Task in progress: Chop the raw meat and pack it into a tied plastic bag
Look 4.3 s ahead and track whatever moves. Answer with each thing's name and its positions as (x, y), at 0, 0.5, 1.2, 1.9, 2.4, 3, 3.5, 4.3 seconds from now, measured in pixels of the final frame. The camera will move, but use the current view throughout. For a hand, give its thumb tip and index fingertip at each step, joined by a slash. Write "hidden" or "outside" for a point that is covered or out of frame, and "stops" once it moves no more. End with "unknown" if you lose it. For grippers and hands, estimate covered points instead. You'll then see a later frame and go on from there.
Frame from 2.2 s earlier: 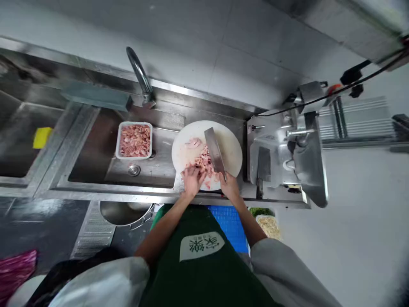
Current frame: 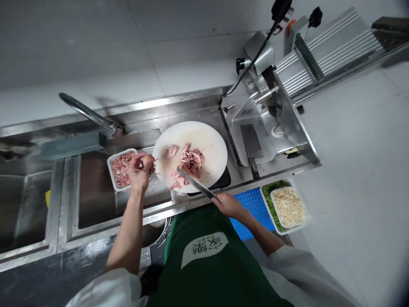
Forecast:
steel cleaver: (196, 183) (196, 171) (188, 183) (161, 176) (196, 155) (232, 171) (232, 172) (200, 164)
long bony raw meat piece: hidden hidden hidden hidden hidden hidden (195, 149) (172, 172)
left hand: (154, 158)/(146, 154) (177, 178)/(174, 181) (171, 188)/(170, 190) (169, 192)/(169, 193) (168, 163)/(168, 158) (189, 165)/(189, 165) (194, 156)/(196, 152) (177, 173)/(174, 172)
right hand: (212, 198)/(214, 205) (209, 184)/(211, 187) (203, 195)/(205, 198) (179, 190)/(183, 193) (206, 175)/(211, 183) (236, 192)/(238, 202) (239, 192)/(238, 201) (213, 181)/(212, 180)

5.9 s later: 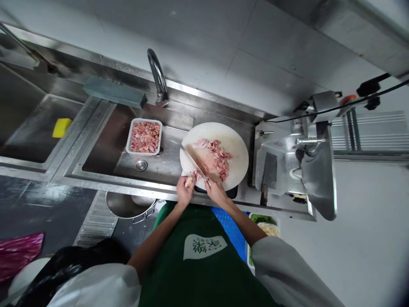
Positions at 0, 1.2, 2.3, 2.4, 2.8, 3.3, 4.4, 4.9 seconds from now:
steel cleaver: (195, 164) (208, 160) (208, 148) (215, 144) (199, 163) (198, 151) (217, 154) (209, 151)
long bony raw meat piece: (194, 177) hidden (200, 168) (200, 168) (196, 167) (198, 168) (204, 171) (201, 171)
right hand: (205, 181)/(206, 182) (216, 180)/(217, 181) (215, 183)/(215, 185) (213, 182)/(213, 184) (208, 182)/(209, 185) (206, 182)/(206, 183) (222, 187)/(221, 187) (214, 183)/(215, 182)

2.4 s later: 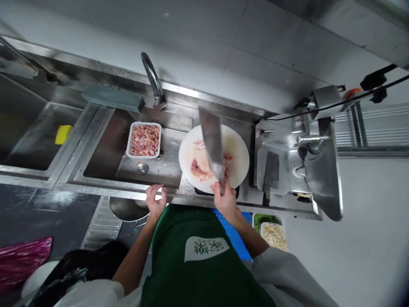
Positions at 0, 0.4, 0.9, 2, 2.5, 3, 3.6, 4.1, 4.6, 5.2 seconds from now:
steel cleaver: (213, 145) (198, 165) (197, 153) (216, 155) (207, 152) (199, 167) (195, 155) (206, 159) (220, 157) (244, 176)
long bony raw meat piece: (199, 171) (195, 169) (197, 170) (204, 173) (200, 174) (195, 179) (193, 178) (197, 172) (199, 169) hidden
left hand: (163, 188)/(164, 185) (196, 175)/(198, 173) (176, 179)/(177, 179) (195, 182)/(195, 181) (192, 182)/(193, 182) (190, 183)/(187, 183) (188, 183)/(185, 183) (196, 172)/(196, 172) (206, 177)/(210, 176) (205, 157)/(208, 154)
right hand: (212, 184)/(213, 186) (208, 184)/(209, 187) (205, 184)/(206, 185) (222, 189)/(221, 188) (214, 185)/(215, 184) (208, 187)/(209, 189) (202, 185)/(204, 187) (213, 179)/(214, 180) (225, 181)/(224, 185) (243, 200)/(239, 205)

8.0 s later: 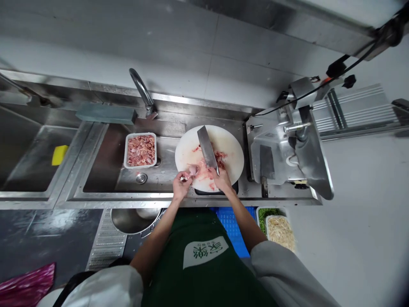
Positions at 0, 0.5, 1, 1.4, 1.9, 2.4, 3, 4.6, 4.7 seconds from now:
steel cleaver: (207, 148) (209, 142) (205, 136) (196, 162) (189, 158) (201, 163) (205, 169) (231, 156) (235, 158)
left hand: (194, 176)/(189, 177) (187, 172)/(184, 171) (185, 172)/(182, 172) (184, 172)/(181, 171) (191, 175)/(191, 170) (187, 174)/(186, 172) (186, 174)/(185, 172) (190, 176)/(191, 172) (194, 175)/(194, 170)
right hand: (213, 168)/(212, 169) (215, 169)/(217, 168) (214, 166)/(215, 163) (206, 177)/(207, 178) (195, 178)/(197, 181) (210, 181)/(211, 182) (214, 186)/(214, 188) (231, 174)/(234, 181) (234, 176)/(237, 183)

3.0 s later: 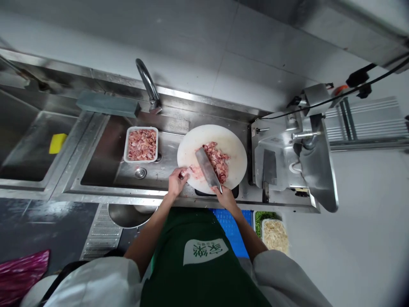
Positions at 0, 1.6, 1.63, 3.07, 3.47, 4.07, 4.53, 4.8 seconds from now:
steel cleaver: (208, 169) (236, 158) (239, 160) hidden hidden (231, 167) (238, 175) (227, 180)
left hand: (188, 173)/(187, 170) (193, 175)/(193, 171) (196, 175)/(197, 170) (193, 206)/(195, 203) (190, 207)/(192, 207) (133, 191)/(137, 188) (173, 145)/(173, 138) (218, 182)/(218, 161)
right hand: (216, 187)/(216, 189) (235, 177)/(237, 184) (237, 179)/(240, 186) unknown

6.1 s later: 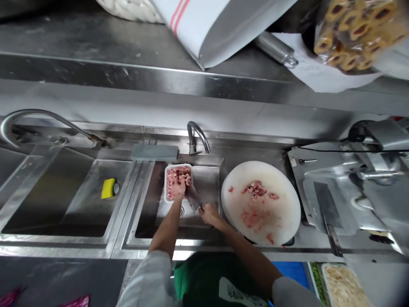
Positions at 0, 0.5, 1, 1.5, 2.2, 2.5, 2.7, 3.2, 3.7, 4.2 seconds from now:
steel cleaver: (192, 197) (262, 217) (293, 243) (293, 240) (259, 231) (259, 237) (253, 220) (262, 227) (262, 240) (277, 240)
small raw meat chunk: hidden hidden (254, 187) (255, 189) (233, 219) (242, 210) (241, 205) (243, 208) (238, 211) (246, 208)
right hand: (199, 209)/(200, 211) (268, 245)/(269, 257) (291, 267)/(286, 279) (295, 268)/(291, 277) (275, 271)/(271, 272) (276, 270)/(273, 272) (270, 258)/(268, 259) (277, 261)/(275, 262) (280, 275)/(278, 277) (292, 279)/(291, 283)

